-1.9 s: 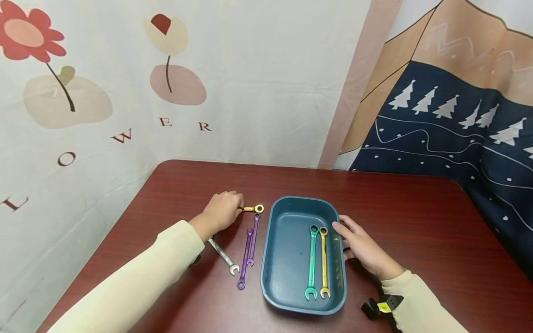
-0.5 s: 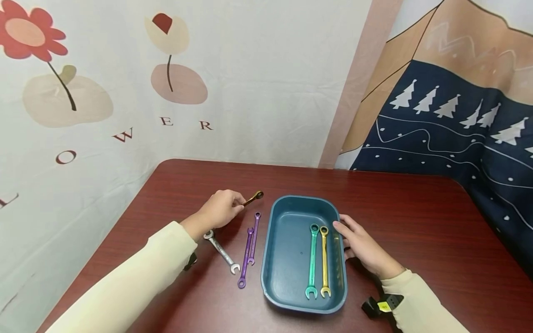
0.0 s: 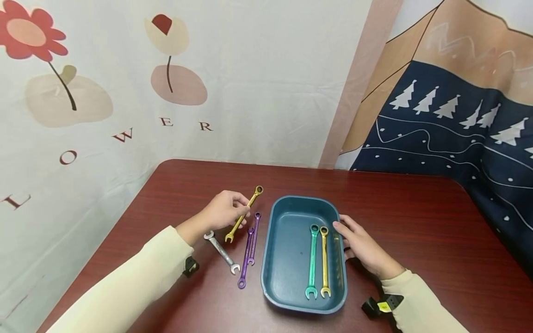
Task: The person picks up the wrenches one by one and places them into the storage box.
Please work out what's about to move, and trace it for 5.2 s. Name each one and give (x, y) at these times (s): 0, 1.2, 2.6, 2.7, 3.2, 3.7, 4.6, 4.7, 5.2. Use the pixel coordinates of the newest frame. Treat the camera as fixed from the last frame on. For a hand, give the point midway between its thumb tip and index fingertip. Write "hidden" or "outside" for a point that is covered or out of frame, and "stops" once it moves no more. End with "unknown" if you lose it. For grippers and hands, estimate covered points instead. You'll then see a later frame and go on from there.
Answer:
gold ratchet wrench: (244, 215) (268, 227) (297, 236) (297, 237) (307, 245) (309, 258) stops
left hand: (242, 210) (266, 222) (292, 228) (294, 230) (303, 236) (305, 248) (303, 245) stops

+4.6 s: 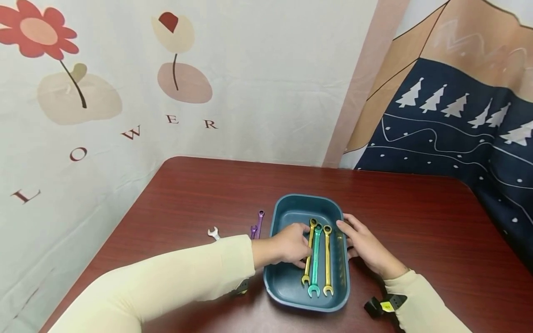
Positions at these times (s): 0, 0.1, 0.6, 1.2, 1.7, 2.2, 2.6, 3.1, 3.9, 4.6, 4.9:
light purple ratchet wrench: (258, 233) (258, 233) (258, 233) (258, 233) (258, 233) (258, 233) (258, 233) (252, 234) (247, 237) (242, 239) (241, 241)
dark purple ratchet wrench: (253, 234) (253, 234) (253, 234) (253, 234) (253, 234) (253, 234) (253, 234) (253, 234) (240, 259) (236, 260) (233, 262)
silver open-end wrench: (216, 236) (216, 236) (216, 236) (216, 236) (216, 236) (216, 236) (216, 236) (216, 236) (218, 249) (217, 250) (215, 253)
left hand: (305, 243) (306, 242) (307, 240) (301, 233) (282, 226) (264, 228) (256, 230) (250, 238) (240, 248) stops

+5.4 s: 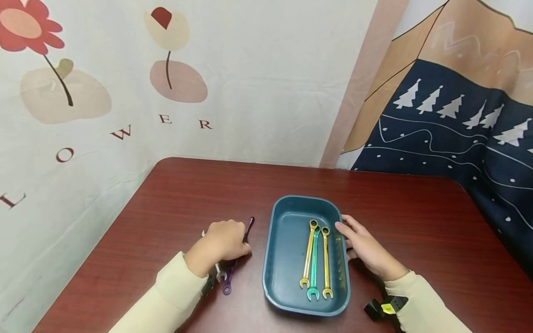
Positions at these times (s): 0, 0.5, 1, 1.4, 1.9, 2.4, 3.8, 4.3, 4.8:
light purple ratchet wrench: (244, 242) (242, 240) (243, 233) (248, 223) (253, 224) (260, 224) (282, 227) (290, 230) (296, 232)
left hand: (234, 249) (233, 243) (239, 233) (245, 223) (252, 218) (259, 218) (283, 217) (291, 220) (298, 221)

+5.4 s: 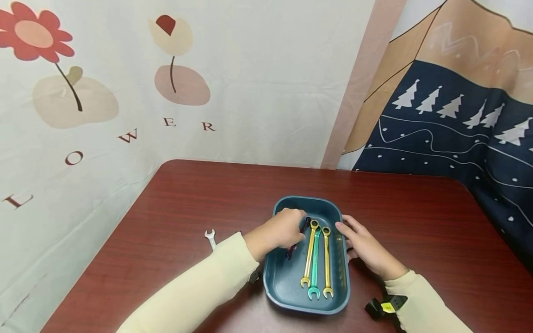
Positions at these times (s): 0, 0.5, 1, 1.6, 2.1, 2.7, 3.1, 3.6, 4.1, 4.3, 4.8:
light purple ratchet wrench: (298, 238) (297, 243) stops
left hand: (300, 225) (297, 238) (296, 243) (304, 238) (304, 227) (287, 215) (266, 212) (246, 219) (231, 226) (225, 228) (215, 235)

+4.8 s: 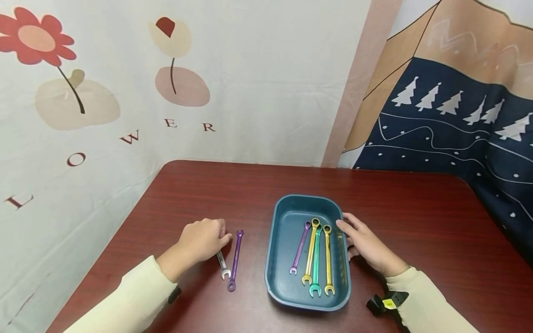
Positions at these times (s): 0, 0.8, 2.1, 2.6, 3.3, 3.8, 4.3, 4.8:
silver open-end wrench: (219, 254) (220, 255) (219, 254) (213, 249) (217, 252) (213, 245) (213, 246) (218, 247)
left hand: (217, 239) (206, 247) (215, 247) (215, 247) (216, 249) (217, 247) (216, 246) (223, 246)

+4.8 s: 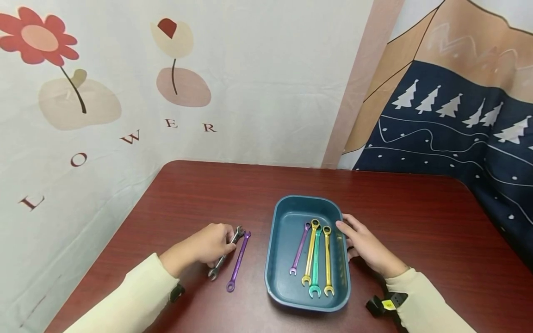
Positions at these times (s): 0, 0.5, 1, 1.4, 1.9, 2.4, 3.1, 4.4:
silver open-end wrench: (227, 253) (230, 252) (239, 247) (246, 246) (254, 241) (260, 240) (272, 237) (298, 239)
left hand: (225, 248) (229, 246) (238, 243) (244, 242) (252, 235) (257, 236) (270, 232) (294, 236)

